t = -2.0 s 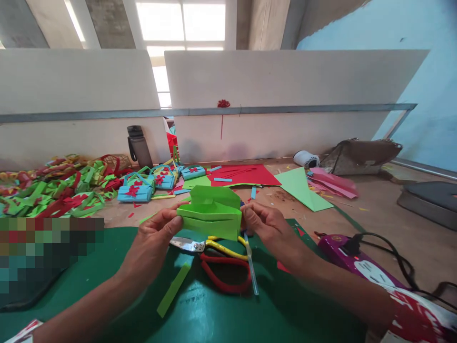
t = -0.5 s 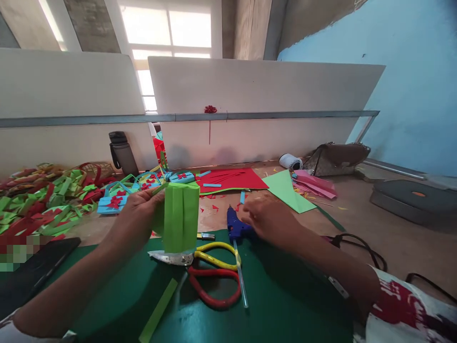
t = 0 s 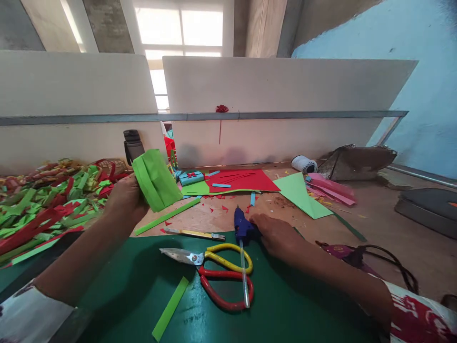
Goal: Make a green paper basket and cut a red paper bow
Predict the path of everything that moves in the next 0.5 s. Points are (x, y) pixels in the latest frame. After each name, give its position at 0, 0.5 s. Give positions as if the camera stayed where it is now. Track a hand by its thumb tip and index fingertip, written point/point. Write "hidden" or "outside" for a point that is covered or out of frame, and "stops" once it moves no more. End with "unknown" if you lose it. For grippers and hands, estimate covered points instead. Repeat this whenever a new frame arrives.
green paper basket: (156, 180) (179, 200)
blue hot glue gun: (245, 227) (243, 207)
left hand: (154, 173)/(159, 164) (183, 191)/(186, 187)
right hand: (265, 232)/(251, 225) (244, 220)/(242, 215)

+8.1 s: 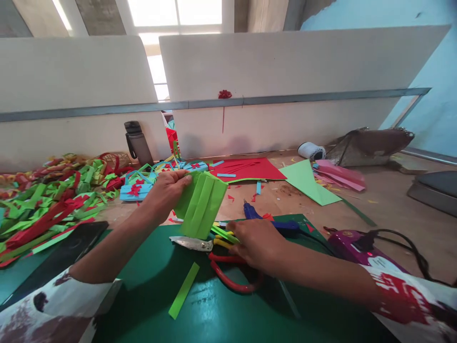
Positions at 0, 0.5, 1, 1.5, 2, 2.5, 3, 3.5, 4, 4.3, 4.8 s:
green paper basket: (202, 204) (203, 206) (204, 207) (206, 209) (206, 211) (220, 225) (235, 241) (239, 248) (242, 248) stops
long green paper strip: (224, 234) (220, 240) (219, 240) (215, 238) (215, 239) (244, 188) (307, 168) (320, 165) (305, 158) (310, 160) (311, 157)
right hand: (234, 247)/(231, 235) (240, 239)/(239, 246) (233, 263)/(238, 257) (220, 262)/(235, 262) (227, 256)/(230, 256) (241, 206)/(237, 201) (259, 183)/(260, 196) (254, 192)/(263, 192) (249, 199)/(259, 186) (249, 199)/(259, 185) (248, 203)/(255, 185)

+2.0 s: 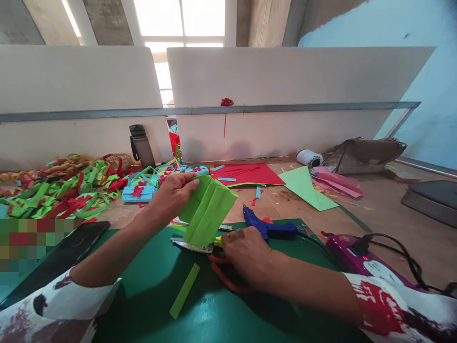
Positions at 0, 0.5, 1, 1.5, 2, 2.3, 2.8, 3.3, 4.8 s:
green paper basket: (208, 212) (222, 226) (236, 242) (240, 248) (243, 248) stops
long green paper strip: (216, 240) (245, 191) (304, 172) (315, 170) (302, 164) (306, 165) (308, 162) (289, 169) (292, 164)
right hand: (227, 258)/(230, 258) (242, 208)/(238, 204) (259, 186)/(260, 199) (255, 195)/(263, 195) (250, 201)/(260, 190) (250, 201)/(259, 189) (249, 205)/(256, 188) (253, 196)/(262, 181) (246, 208)/(249, 193)

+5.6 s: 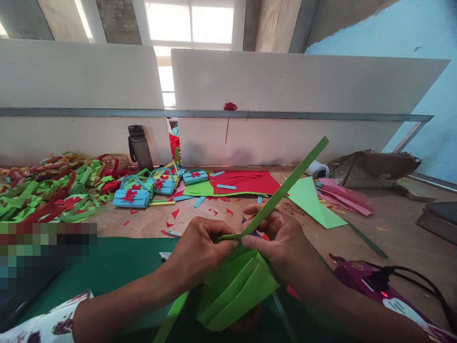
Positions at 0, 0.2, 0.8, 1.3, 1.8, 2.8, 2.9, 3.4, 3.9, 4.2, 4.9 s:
green paper basket: (236, 284) (236, 286) (238, 288) (239, 290) (245, 285) (241, 282) (243, 283) (241, 281) (241, 279) (242, 279) (238, 263)
long green paper strip: (285, 188) (285, 188) (284, 193) (267, 191) (301, 181) (288, 188) (284, 187) (275, 188) (255, 198) (249, 200) hidden
left hand: (241, 244)/(244, 252) (241, 246)/(244, 254) (242, 249)/(246, 256) (242, 241)/(240, 248) (246, 243)/(243, 253) (239, 251)/(242, 251) (244, 252)/(242, 252) (241, 246)/(243, 252) (241, 246)/(245, 248) (240, 244)/(243, 250) (232, 235)/(240, 237)
right hand: (241, 237)/(243, 214) (242, 239)/(243, 215) (245, 243)/(244, 214) (254, 211)/(247, 215) (245, 233)/(249, 245) (242, 241)/(234, 242) (242, 241)/(234, 242) (242, 236)/(241, 245) (241, 239)/(249, 247) (244, 243)/(252, 246) (248, 234)/(245, 248)

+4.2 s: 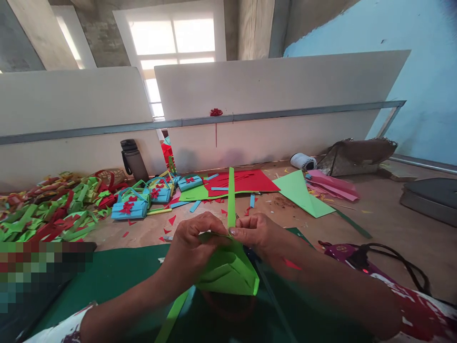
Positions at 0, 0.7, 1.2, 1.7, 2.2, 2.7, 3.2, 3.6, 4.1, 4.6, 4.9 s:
green paper basket: (228, 269) (226, 256) (227, 259) (229, 260) (230, 254) (223, 212) (221, 202) (217, 212) (208, 228) (228, 260) (235, 268)
long green paper strip: (231, 198) hidden hidden hidden hidden (179, 188) (187, 159) (184, 169) (210, 175) (234, 186) (223, 202)
left hand: (227, 238)/(229, 243) (220, 231)/(226, 233) (223, 234)/(229, 246) (221, 232)/(227, 247) (225, 226)/(227, 240) (153, 177)/(154, 162) (175, 201)/(190, 192) (193, 206)/(201, 212) (196, 209)/(193, 209) (222, 232)/(221, 243) (232, 237)/(238, 243)
right hand: (227, 236)/(238, 239) (233, 229)/(232, 241) (234, 233)/(232, 245) (241, 230)/(236, 244) (238, 230)/(234, 240) (242, 202)/(244, 202) (243, 196)/(242, 197) (235, 207)/(233, 204) (220, 233)/(218, 225) (229, 211)/(228, 225) (225, 230)/(230, 254)

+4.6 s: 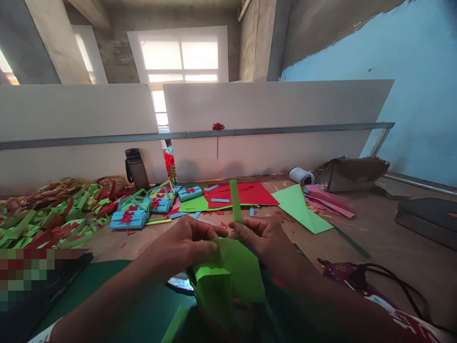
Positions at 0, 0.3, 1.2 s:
green paper basket: (228, 276) (236, 285) (205, 245)
long green paper strip: (236, 202) (225, 217) (185, 193)
left hand: (223, 247)/(222, 259) (233, 253)/(239, 259) (203, 221)/(201, 222)
right hand: (230, 226)/(229, 240) (226, 246)/(231, 270) (264, 245)/(262, 244)

